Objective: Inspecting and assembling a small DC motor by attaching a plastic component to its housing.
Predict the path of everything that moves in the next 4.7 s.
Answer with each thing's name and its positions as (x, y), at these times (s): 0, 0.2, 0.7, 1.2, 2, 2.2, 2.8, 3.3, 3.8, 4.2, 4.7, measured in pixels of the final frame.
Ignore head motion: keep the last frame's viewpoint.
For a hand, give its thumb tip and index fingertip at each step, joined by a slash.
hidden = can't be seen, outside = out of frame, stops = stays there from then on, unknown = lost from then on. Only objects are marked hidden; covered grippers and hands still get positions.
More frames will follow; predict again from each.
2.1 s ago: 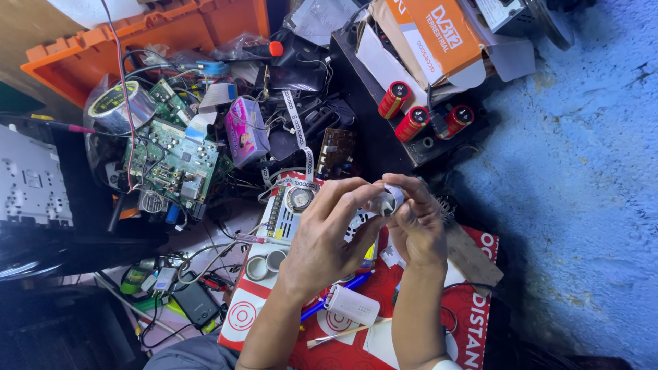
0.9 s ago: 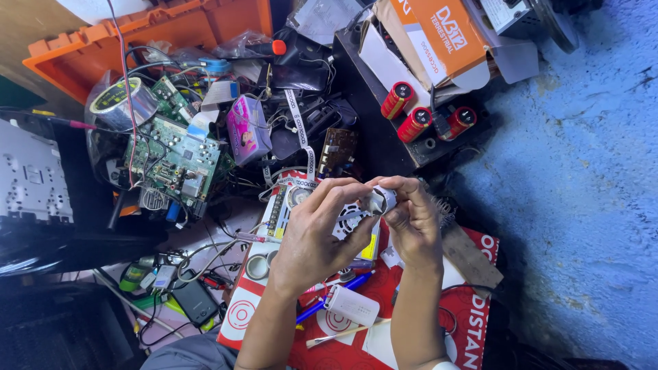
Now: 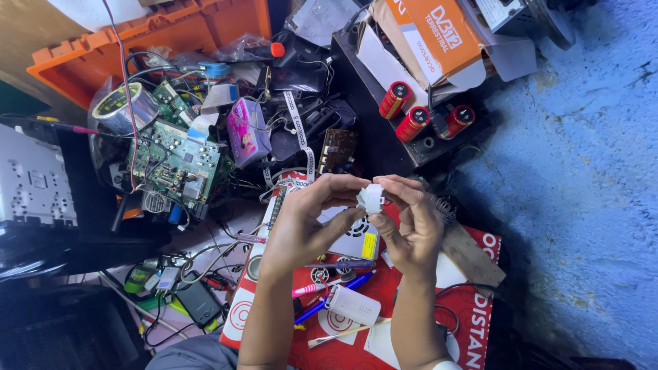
left hand: (361, 213)/(365, 184) (368, 211)/(374, 184) (368, 221)/(367, 191) (364, 211)/(369, 182) (357, 209)/(363, 182) (354, 206)/(360, 183) (356, 206)/(359, 182) (357, 206)/(363, 184) (357, 204)/(364, 186) (360, 199)/(363, 183) (364, 201)/(367, 184)
right hand: (371, 215)/(384, 182) (367, 217)/(382, 185) (375, 221)/(375, 187) (375, 219)/(379, 185) (370, 220)/(382, 190) (372, 219)/(384, 189) (369, 218)/(380, 190) (369, 218)/(380, 188) (364, 214)/(376, 184) (364, 207)/(383, 180) (358, 210)/(375, 185)

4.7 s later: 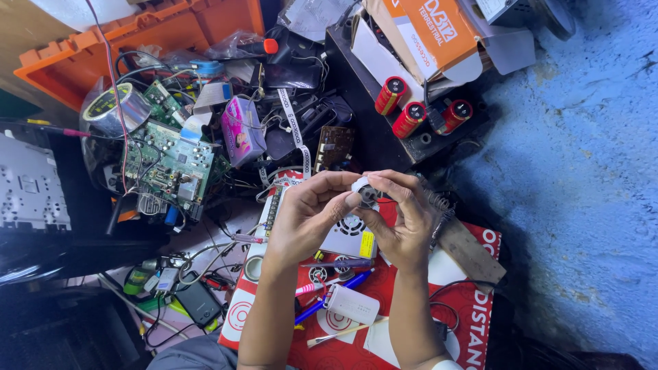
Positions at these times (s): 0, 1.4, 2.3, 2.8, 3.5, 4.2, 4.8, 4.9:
white round motor housing with wires: (366, 192) (373, 198) (369, 205) (370, 212) (388, 189) stops
left hand: (359, 196)/(362, 178) (359, 192)/(369, 179) (358, 209)/(359, 190) (356, 220)/(361, 199) (380, 200)/(386, 174) (376, 195)/(383, 176) stops
right hand: (354, 205)/(370, 179) (362, 207)/(379, 184) (359, 221)/(369, 189) (365, 230)/(371, 195) (394, 203)/(397, 166) (397, 203)/(396, 171) (394, 196)/(395, 168) (395, 195)/(396, 168)

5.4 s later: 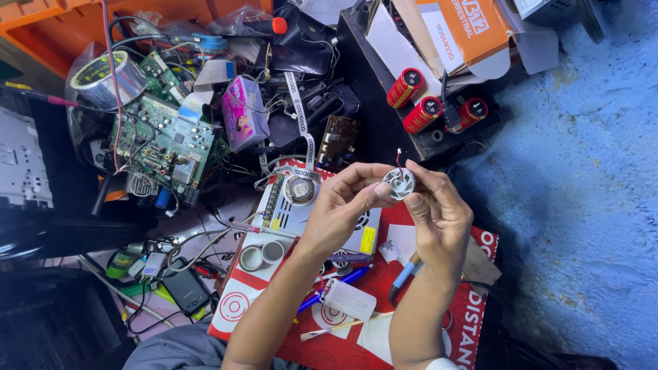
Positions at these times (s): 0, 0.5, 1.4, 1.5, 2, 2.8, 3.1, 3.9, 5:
white round motor housing with wires: (399, 184) (399, 185) (411, 199) (416, 203) stops
left hand: (387, 187)/(395, 168) (390, 189)/(396, 168) (401, 210)/(402, 178) (406, 215)/(406, 181) (417, 219)/(414, 191) (402, 202)/(400, 195) (400, 203)/(397, 203) (400, 208)/(397, 209) (394, 204)/(395, 200)
right hand: (410, 191)/(410, 165) (411, 192)/(413, 165) (430, 209)/(421, 179) (435, 215)/(423, 185) (430, 228)/(430, 181) (431, 225)/(424, 186) (433, 224)/(422, 184) (447, 212)/(415, 185) (432, 224)/(420, 185)

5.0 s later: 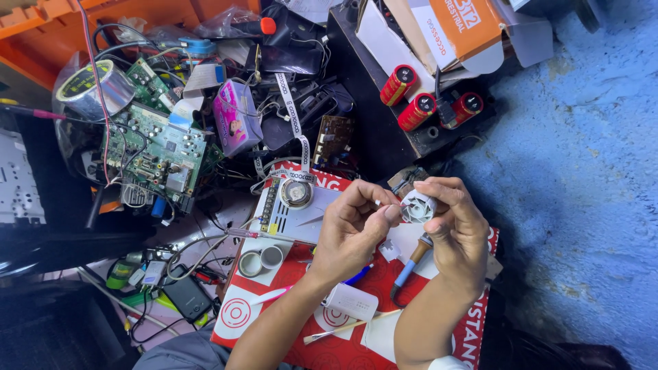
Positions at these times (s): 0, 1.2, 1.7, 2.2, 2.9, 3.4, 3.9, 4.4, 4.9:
white round motor housing with wires: (417, 208) (396, 201) (396, 198) (368, 190) (383, 190) (403, 195) stops
small white plastic impeller: hidden (387, 204) (385, 202) (357, 194) (349, 204) (338, 199) hidden hidden hidden
left hand: (393, 209)/(394, 204) (390, 221)/(387, 186) (390, 219)/(386, 191) (359, 207)/(358, 182) (348, 219)/(355, 192) (340, 209)/(352, 192) (330, 201)/(342, 191) (323, 212)/(334, 193) (326, 218)/(333, 193)
right hand: (432, 228)/(419, 188) (406, 212)/(387, 180) (417, 207)/(388, 176) (372, 201)/(367, 170) (396, 202)/(380, 171) (418, 211)/(395, 177) (425, 213)/(404, 178) (421, 214)/(402, 179) (419, 216)/(401, 181)

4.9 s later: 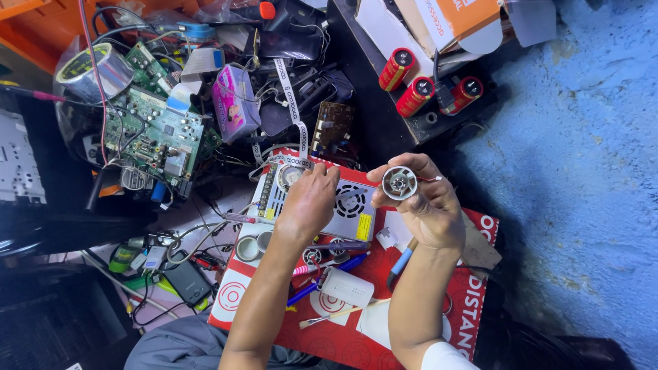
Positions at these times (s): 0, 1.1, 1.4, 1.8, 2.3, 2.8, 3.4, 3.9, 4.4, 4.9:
white round motor housing with wires: (399, 183) (396, 185) (395, 188) (394, 188) (396, 188) (393, 187) (395, 187) (390, 190) (379, 166) (396, 77)
left hand: (324, 205)/(331, 180) (326, 191)/(334, 180) (326, 188)/(331, 179) (318, 181)/(325, 178) (317, 181)/(326, 180) (339, 166)/(340, 159) (379, 196)/(384, 184) (378, 196)/(381, 185) (344, 180)/(348, 163) (275, 102)/(278, 95)
right hand: (412, 199)/(396, 164) (409, 200)/(394, 167) (402, 203)/(394, 168) (403, 202)/(393, 166) (406, 202)/(394, 168) (402, 201)/(392, 167) (400, 200)/(393, 165) (399, 203)/(385, 169) (391, 186)/(379, 143) (409, 111)/(402, 30)

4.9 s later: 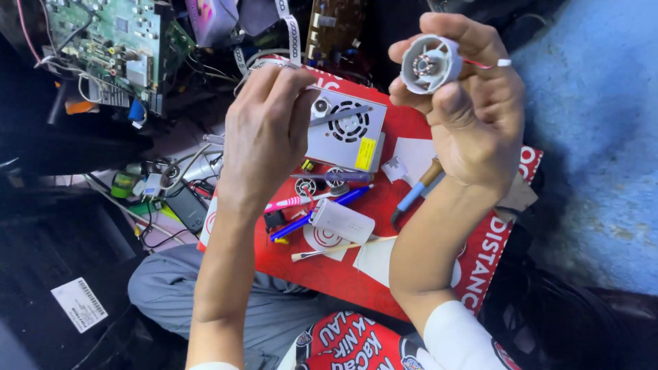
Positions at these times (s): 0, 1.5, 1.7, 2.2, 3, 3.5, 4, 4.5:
white round motor housing with wires: (430, 65) (428, 181) (423, 181) (436, 184) (433, 183) (427, 184) stops
left hand: (309, 87)/(309, 82) (410, 189)/(417, 174) (408, 192)/(408, 185) (423, 208)/(423, 192) (413, 202)/(402, 191) (407, 195)/(403, 186) (421, 197)/(427, 185) (421, 190)/(422, 182)
right hand: (445, 93)/(434, 23) (434, 194)/(428, 152) (439, 195)/(424, 149) (464, 194)/(426, 159) (455, 191)/(424, 155) (447, 197)/(428, 159) (434, 197)/(432, 163) (437, 200)/(426, 167)

